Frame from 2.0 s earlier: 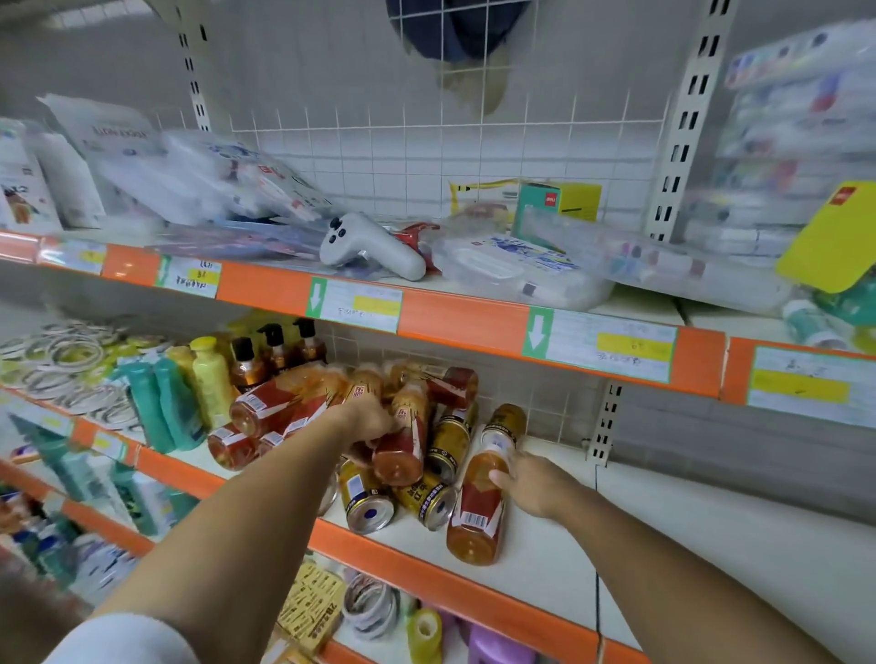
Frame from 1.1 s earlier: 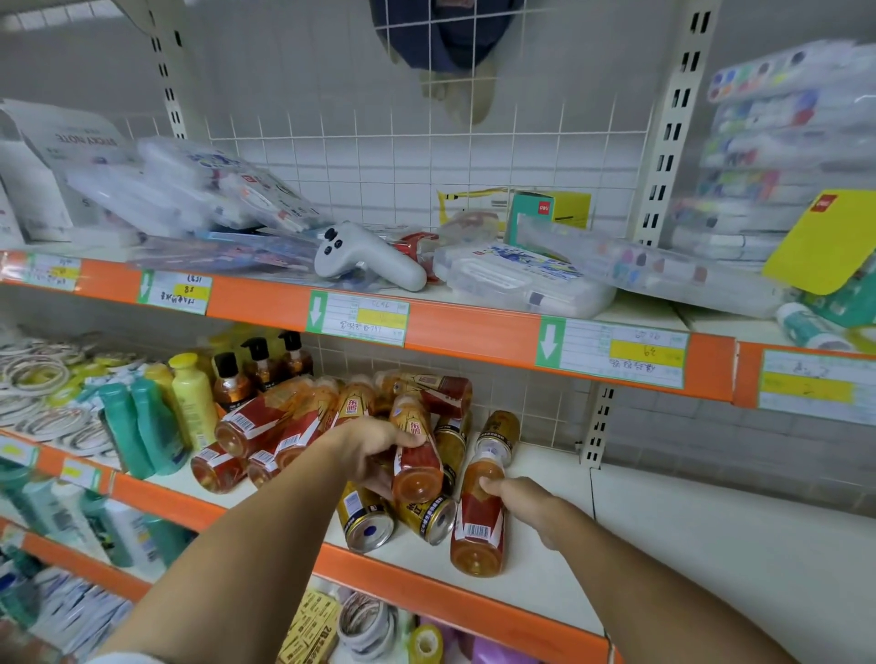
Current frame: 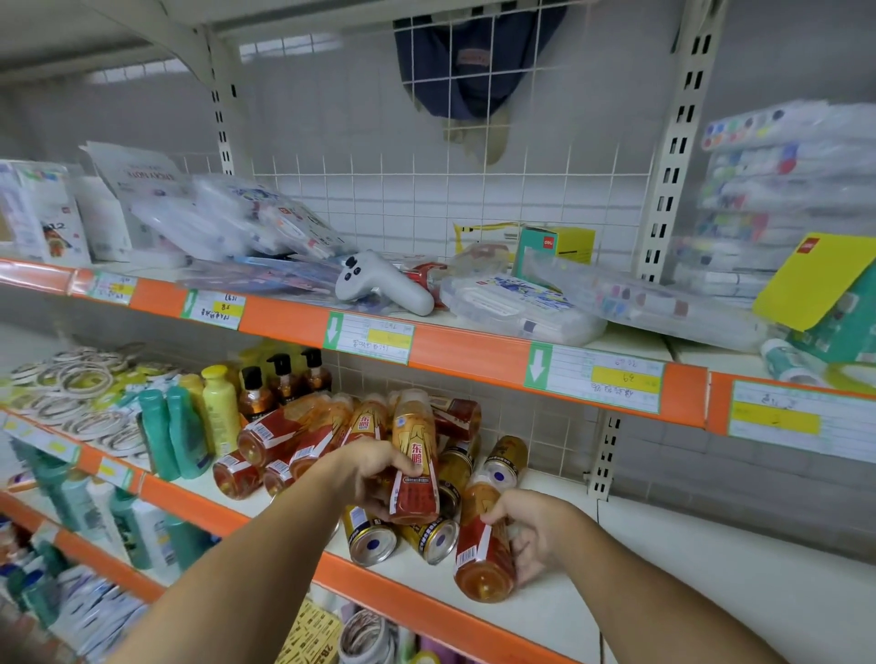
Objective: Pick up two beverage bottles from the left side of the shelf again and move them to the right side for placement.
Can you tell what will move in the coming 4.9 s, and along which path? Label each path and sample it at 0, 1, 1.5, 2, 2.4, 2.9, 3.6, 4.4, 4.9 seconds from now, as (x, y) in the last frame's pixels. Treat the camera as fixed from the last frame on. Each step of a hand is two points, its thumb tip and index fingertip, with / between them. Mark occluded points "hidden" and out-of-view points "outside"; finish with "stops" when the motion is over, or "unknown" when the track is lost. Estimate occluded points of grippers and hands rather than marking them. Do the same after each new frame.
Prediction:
amber tea bottle with white cap: (413, 459) (411, 451) (407, 454) (428, 465) (516, 497) (736, 575) outside outside outside
amber tea bottle with white cap: (483, 538) (476, 540) (481, 522) (510, 507) (613, 531) outside outside outside outside
left hand: (422, 482)/(406, 473) (416, 491)/(407, 439) (414, 484)/(413, 451) (431, 496)/(424, 456) (510, 531)/(506, 485) (715, 613)/(709, 554) outside outside outside
right hand: (477, 536)/(492, 546) (459, 544)/(485, 554) (470, 545)/(481, 533) (499, 536)/(508, 501) (595, 560)/(599, 521) outside/(844, 607) outside outside outside

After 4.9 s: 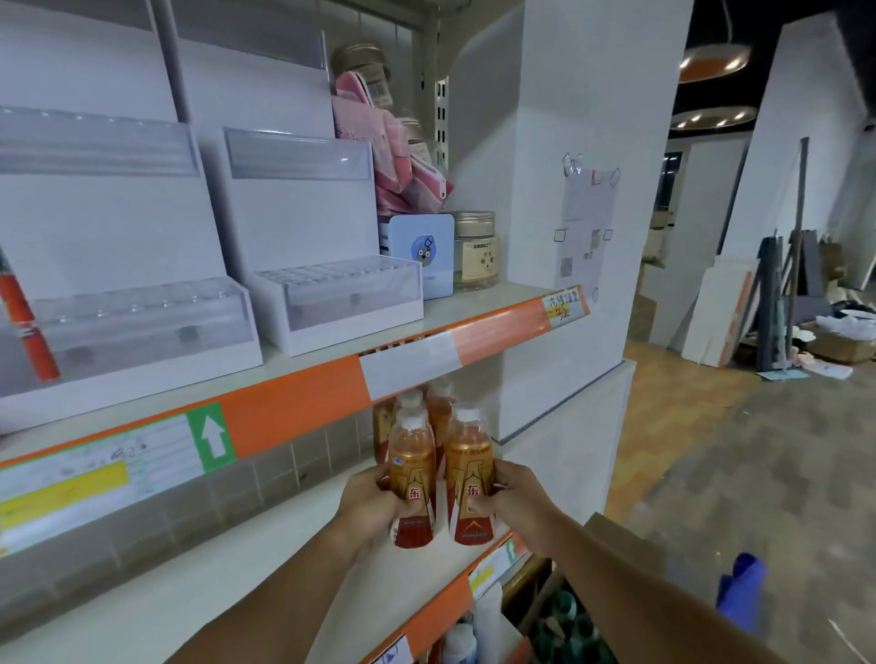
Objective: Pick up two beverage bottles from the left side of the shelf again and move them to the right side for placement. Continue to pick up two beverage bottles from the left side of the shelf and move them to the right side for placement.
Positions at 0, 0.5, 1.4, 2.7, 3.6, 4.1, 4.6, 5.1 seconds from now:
amber tea bottle with white cap: (412, 478) (428, 465) (438, 466) (444, 467) (452, 470) (452, 470) hidden hidden
amber tea bottle with white cap: (469, 475) (479, 456) (469, 450) (473, 449) (489, 449) (489, 449) hidden hidden
left hand: (421, 515)/(415, 471) (442, 496)/(429, 461) (453, 498)/(437, 464) (467, 485)/(438, 464) (398, 578)/(306, 535) outside unknown
right hand: (469, 509)/(462, 479) (485, 486)/(473, 461) (478, 477)/(468, 453) (485, 480)/(473, 450) (468, 525)/(455, 456) (319, 647)/(313, 534) outside outside

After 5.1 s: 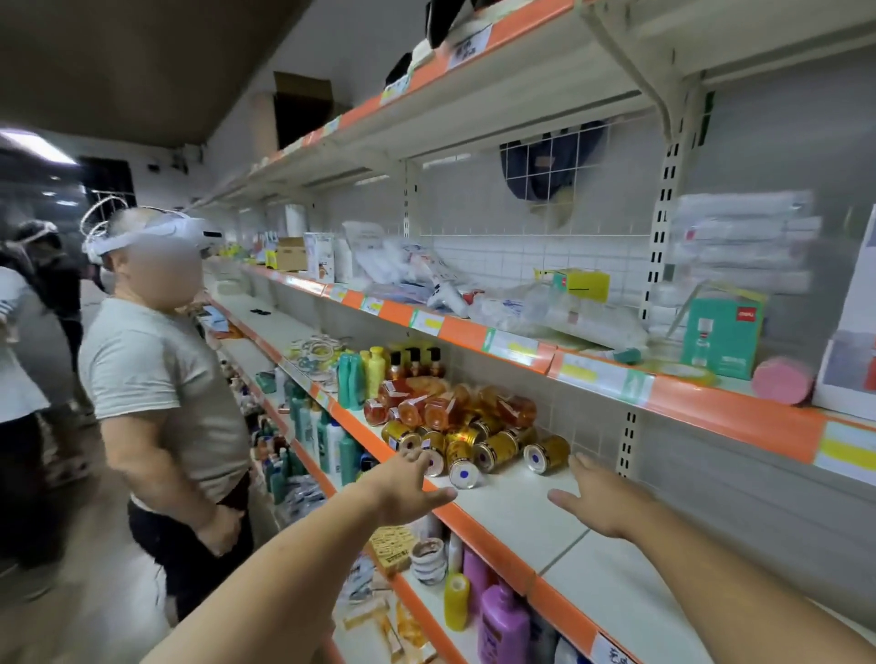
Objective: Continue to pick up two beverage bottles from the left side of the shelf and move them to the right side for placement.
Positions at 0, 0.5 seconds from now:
left hand: (455, 492)/(426, 446) (457, 454)/(426, 420)
right hand: (549, 487)/(572, 447) (520, 454)/(538, 423)

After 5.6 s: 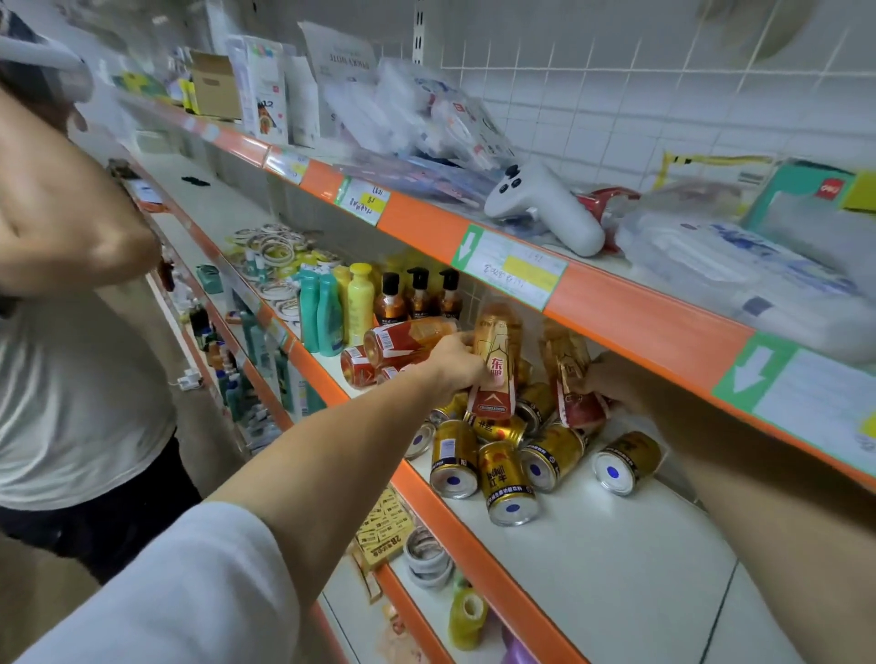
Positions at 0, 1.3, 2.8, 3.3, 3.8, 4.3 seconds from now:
amber tea bottle with white cap: (495, 361) (581, 434) hidden hidden outside outside
amber tea bottle with white cap: (571, 375) (686, 495) hidden hidden hidden hidden
left hand: (504, 384)/(488, 350) (576, 476)/(580, 427) unknown
right hand: (568, 380)/(566, 367) (658, 535)/(686, 496) unknown

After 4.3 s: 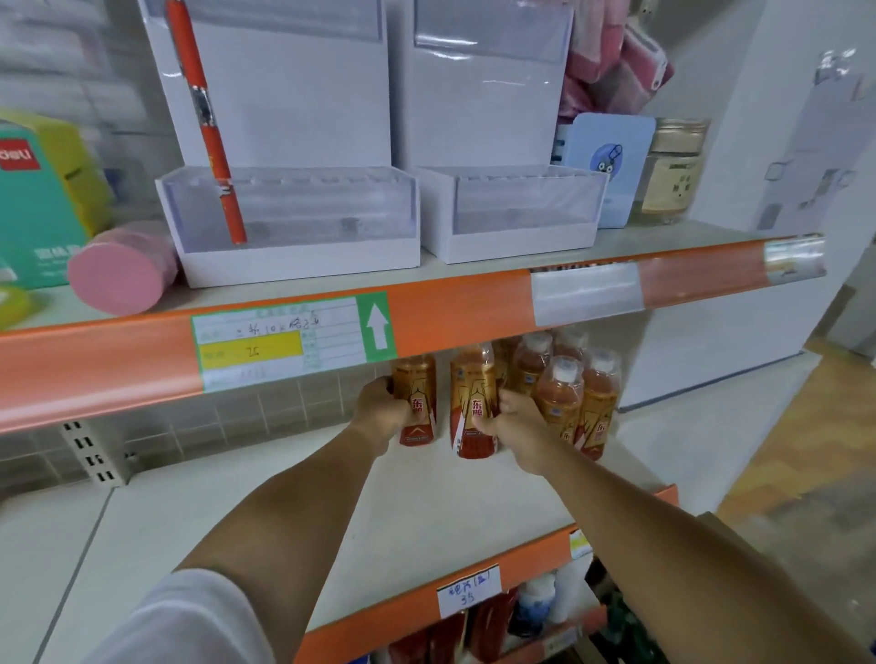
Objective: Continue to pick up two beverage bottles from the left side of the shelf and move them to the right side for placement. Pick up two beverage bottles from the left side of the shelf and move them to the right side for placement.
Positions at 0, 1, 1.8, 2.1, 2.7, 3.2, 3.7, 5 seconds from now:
amber tea bottle with white cap: (474, 397) (451, 385) (452, 380) (453, 380) (453, 383) (453, 384) (457, 377) hidden
left hand: (422, 418)/(411, 389) (420, 413)/(398, 385) (421, 416)/(397, 386) (423, 413)/(398, 384) (422, 417)/(401, 387) (426, 417)/(403, 385) (438, 439)/(414, 403) outside
right hand: (471, 425)/(471, 404) (449, 400)/(452, 377) (453, 401)/(458, 370) (453, 399)/(458, 369) (456, 399)/(460, 367) (458, 399)/(460, 370) (456, 403)/(458, 403) outside/(63, 540)

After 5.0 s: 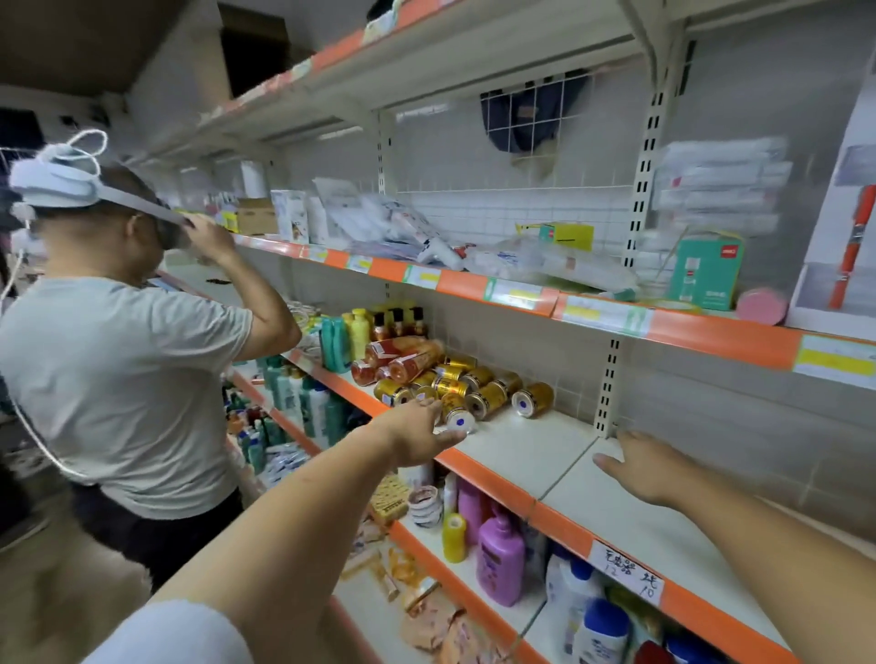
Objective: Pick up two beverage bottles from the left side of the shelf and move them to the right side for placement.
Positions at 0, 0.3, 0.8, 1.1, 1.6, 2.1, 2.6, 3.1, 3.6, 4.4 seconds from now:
left hand: (465, 431)/(438, 396) (407, 423)/(382, 391) (378, 392)/(351, 371) (383, 367)/(361, 351) (388, 353)/(369, 342) (383, 348)/(380, 341) (393, 355)/(382, 347) stops
right hand: (595, 453)/(618, 425) (523, 430)/(545, 403) (470, 392)/(487, 375) (458, 372)/(472, 360) (439, 367)/(451, 359) (424, 355)/(443, 356) (415, 354)/(420, 368) (417, 354)/(430, 367) (413, 356)/(428, 365) (409, 350)/(429, 362)

